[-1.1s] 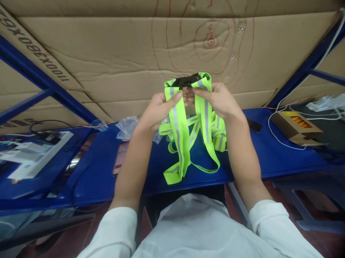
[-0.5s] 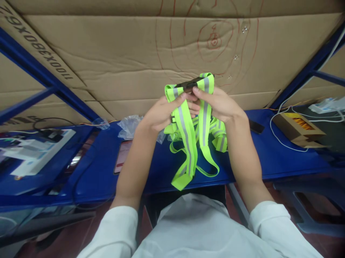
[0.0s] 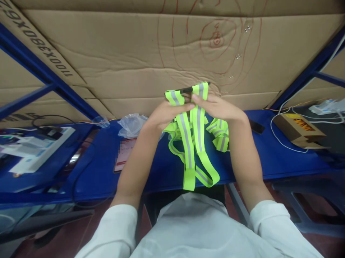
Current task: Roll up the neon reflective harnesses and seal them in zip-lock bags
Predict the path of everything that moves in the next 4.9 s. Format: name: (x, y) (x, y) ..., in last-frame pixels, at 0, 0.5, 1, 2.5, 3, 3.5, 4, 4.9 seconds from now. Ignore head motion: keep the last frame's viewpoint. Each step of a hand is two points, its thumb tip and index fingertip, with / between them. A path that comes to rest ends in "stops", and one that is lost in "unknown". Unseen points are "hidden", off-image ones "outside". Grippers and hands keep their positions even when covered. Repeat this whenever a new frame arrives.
neon reflective harness: (190, 125) (193, 127) (193, 127) (195, 122) (193, 121) (184, 130) (192, 122) (185, 132)
left hand: (198, 106)/(198, 100) (207, 116)/(205, 107) (206, 128)/(207, 114) (207, 125)/(212, 118) (204, 126)/(206, 126) (202, 123)/(203, 126) (204, 132)/(209, 128) unknown
right hand: (191, 97)/(184, 101) (195, 90)/(195, 97) (196, 85)/(201, 96) (195, 92)/(201, 98) (196, 88)/(197, 98) (181, 113)/(187, 113) (191, 96)/(200, 108) (184, 127)/(178, 101)

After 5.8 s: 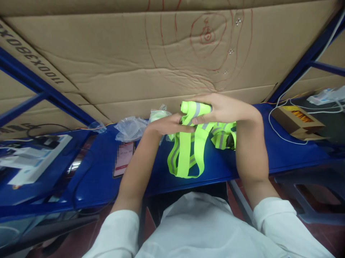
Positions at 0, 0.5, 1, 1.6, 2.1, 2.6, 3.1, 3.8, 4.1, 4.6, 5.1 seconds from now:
neon reflective harness: (191, 129) (191, 116) (197, 115) (183, 115) (187, 115) (196, 103) (199, 110) (197, 106) (195, 105) (193, 106) (189, 106)
right hand: (189, 124)/(183, 114) (189, 105)/(189, 99) (192, 95)/(190, 99) (184, 85)/(185, 94) (177, 110)/(180, 92) (188, 84)/(194, 93) (191, 95)/(197, 96) (192, 99)/(194, 88) (189, 98)/(193, 89) (186, 97)/(190, 89) (184, 96)/(187, 90)

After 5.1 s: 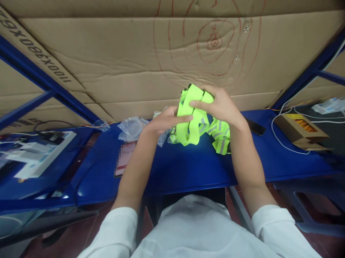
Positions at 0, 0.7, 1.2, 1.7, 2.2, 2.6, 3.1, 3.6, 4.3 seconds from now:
left hand: (194, 119)/(195, 114) (194, 120)/(195, 113) (196, 119)/(196, 112) (198, 123)/(197, 112) (197, 123)/(196, 113) (197, 125)/(196, 115) (195, 124)/(195, 112) (200, 126)/(201, 118) (193, 128)/(194, 113)
right hand: (188, 103)/(191, 96) (188, 105)/(192, 97) (188, 104)/(190, 94) (185, 105)/(186, 93) (183, 106)/(185, 94) (183, 107)/(184, 94) (181, 108)/(182, 95) (188, 86)/(192, 83) (186, 87)/(183, 93)

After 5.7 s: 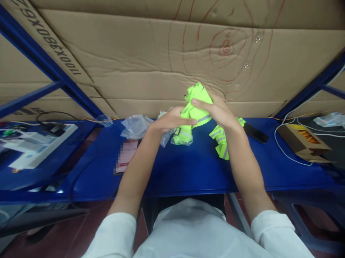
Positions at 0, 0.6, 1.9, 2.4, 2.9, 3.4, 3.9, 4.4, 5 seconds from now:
neon reflective harness: (198, 105) (194, 101) (187, 99) (194, 95) (173, 114) (190, 103) (193, 111) (197, 102) (197, 102)
clear zip-lock bag: (136, 126) (136, 126) (136, 126) (136, 126) (138, 126) (162, 87) (179, 67) (167, 54) (183, 51)
left hand: (200, 124)/(199, 118) (186, 98)/(182, 97) (178, 94)/(183, 97) unknown
right hand: (189, 101)/(189, 99) (195, 87)/(186, 91) unknown

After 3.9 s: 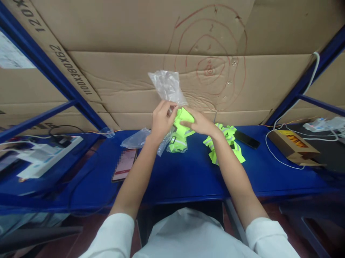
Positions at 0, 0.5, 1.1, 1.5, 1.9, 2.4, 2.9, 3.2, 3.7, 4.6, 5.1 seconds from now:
neon reflective harness: (184, 120) (187, 112) (186, 113) (183, 115) (182, 109) (174, 105) (168, 103) (165, 106) (181, 122) (189, 166) (187, 167)
clear zip-lock bag: (168, 87) (158, 79) (169, 77) (156, 78) (159, 86) (150, 87) (163, 103) (165, 106) (179, 122) (188, 165) (186, 164)
left hand: (179, 108)/(179, 109) (175, 110)/(178, 110) (177, 111)/(179, 109) (169, 99)/(177, 98) (177, 105)/(180, 103) (176, 106)/(179, 103) (184, 109)/(186, 107) (175, 107)/(179, 110) (177, 104)/(184, 125) (185, 147)/(189, 147) (181, 148)/(186, 158)
right hand: (181, 122)/(179, 109) (185, 109)/(189, 97) (181, 110)/(186, 97) (178, 110)/(183, 97) (181, 106)/(190, 100) (180, 108)/(182, 106) (178, 112)/(179, 104) (177, 120)/(173, 109) (187, 117)/(189, 107) (200, 145)/(202, 144) (198, 150)/(199, 154)

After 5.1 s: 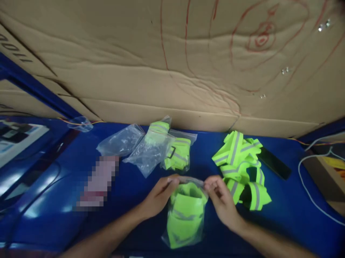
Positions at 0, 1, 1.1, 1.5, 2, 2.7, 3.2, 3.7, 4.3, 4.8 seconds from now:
neon reflective harness: (186, 214) (183, 219) (183, 220) (182, 220) (180, 221) (180, 222) (183, 223) (188, 205) (185, 207) (182, 207)
clear zip-lock bag: (185, 211) (182, 216) (182, 217) (181, 217) (181, 219) (180, 219) (183, 221) (188, 203) (185, 204) (182, 205)
left hand: (181, 180)/(187, 188) (178, 179)/(182, 191) (178, 179)/(181, 192) (179, 179)/(181, 190) (182, 180)/(185, 186) (182, 178)/(185, 183) (176, 183)/(182, 186) (174, 179)/(183, 179) (174, 176)/(178, 177) (176, 178)/(178, 176)
right hand: (207, 184)/(206, 187) (203, 190)/(205, 193) (203, 190)/(205, 193) (201, 191)/(203, 194) (199, 193)/(201, 194) (200, 191)/(202, 192) (207, 189)/(204, 181) (208, 178)/(206, 175) (203, 181)/(206, 179) (203, 178)/(207, 181)

